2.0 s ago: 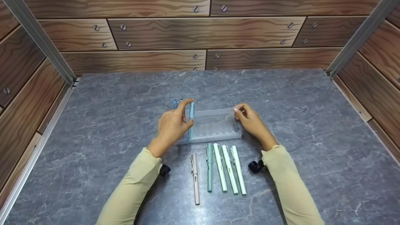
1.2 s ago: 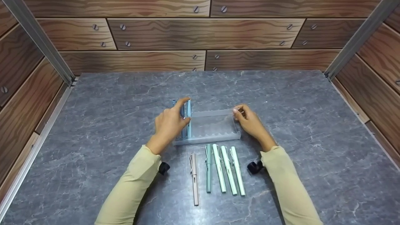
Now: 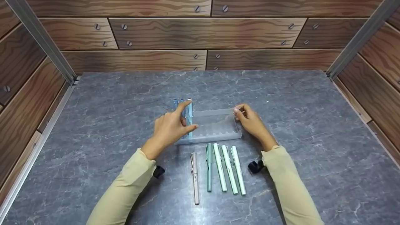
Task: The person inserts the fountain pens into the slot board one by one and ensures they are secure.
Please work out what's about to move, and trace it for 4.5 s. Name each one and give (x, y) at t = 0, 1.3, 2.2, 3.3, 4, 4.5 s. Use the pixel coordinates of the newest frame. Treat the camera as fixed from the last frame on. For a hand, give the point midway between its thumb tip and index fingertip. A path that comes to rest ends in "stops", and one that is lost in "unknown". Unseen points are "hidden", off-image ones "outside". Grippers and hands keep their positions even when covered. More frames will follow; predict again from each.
beige-pink fountain pen: (195, 178) (195, 178) (195, 178) (195, 178) (195, 173) (195, 170)
left hand: (201, 117) (202, 155) (200, 164) (200, 164) (199, 160) (200, 157)

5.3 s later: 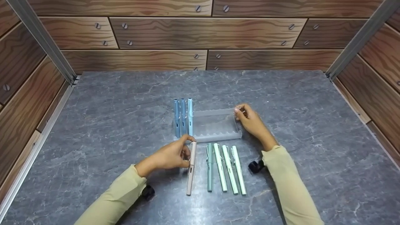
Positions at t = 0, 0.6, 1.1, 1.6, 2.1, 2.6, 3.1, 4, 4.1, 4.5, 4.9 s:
beige-pink fountain pen: (191, 168) (192, 165) (193, 160) (196, 149) (200, 140) (202, 133) (201, 125) (197, 117) stops
left hand: (199, 156) (199, 153) (198, 147) (201, 138) (205, 129) (206, 122) (205, 116) (201, 111) stops

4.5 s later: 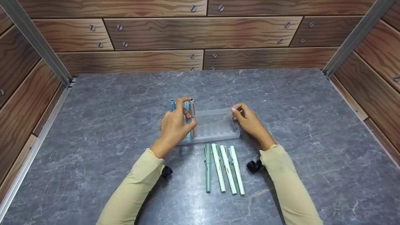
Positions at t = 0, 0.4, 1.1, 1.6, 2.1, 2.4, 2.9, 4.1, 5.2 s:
left hand: (198, 113) (198, 114) (199, 114) (199, 112) (200, 111) (200, 111) (207, 120) (215, 148) (214, 155)

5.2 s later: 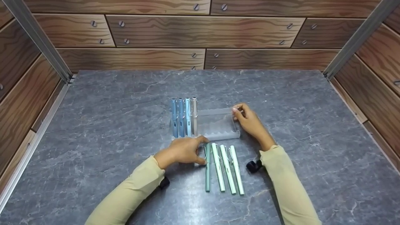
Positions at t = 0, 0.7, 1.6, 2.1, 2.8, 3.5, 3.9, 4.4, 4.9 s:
dark green fountain pen: (208, 167) (208, 168) (208, 168) (204, 165) (203, 165) (204, 162) (205, 154) (205, 145) (203, 133)
left hand: (214, 154) (213, 154) (211, 155) (210, 152) (210, 152) (211, 148) (211, 142) (211, 132) (208, 122)

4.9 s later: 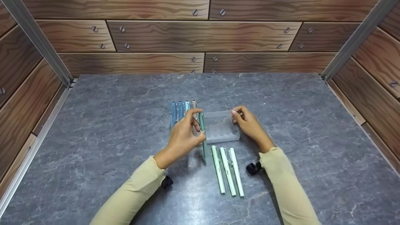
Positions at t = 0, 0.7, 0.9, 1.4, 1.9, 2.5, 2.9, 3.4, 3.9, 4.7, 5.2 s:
dark green fountain pen: (203, 135) (201, 126) (199, 123) (200, 120) (201, 121) (202, 121) stops
left hand: (208, 125) (206, 116) (205, 115) (205, 113) (206, 116) (206, 116) (207, 116) (208, 113) (208, 112) (213, 117) (225, 132)

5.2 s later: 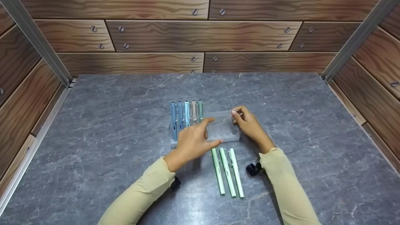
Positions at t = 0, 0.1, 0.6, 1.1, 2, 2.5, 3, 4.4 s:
pale green fountain pen: (218, 171) (218, 171) (218, 171) (218, 171) (218, 171) (218, 171) (217, 170) (214, 147)
left hand: (224, 132) (226, 135) (227, 147) (226, 153) (223, 159) (224, 158) (225, 156) (223, 134)

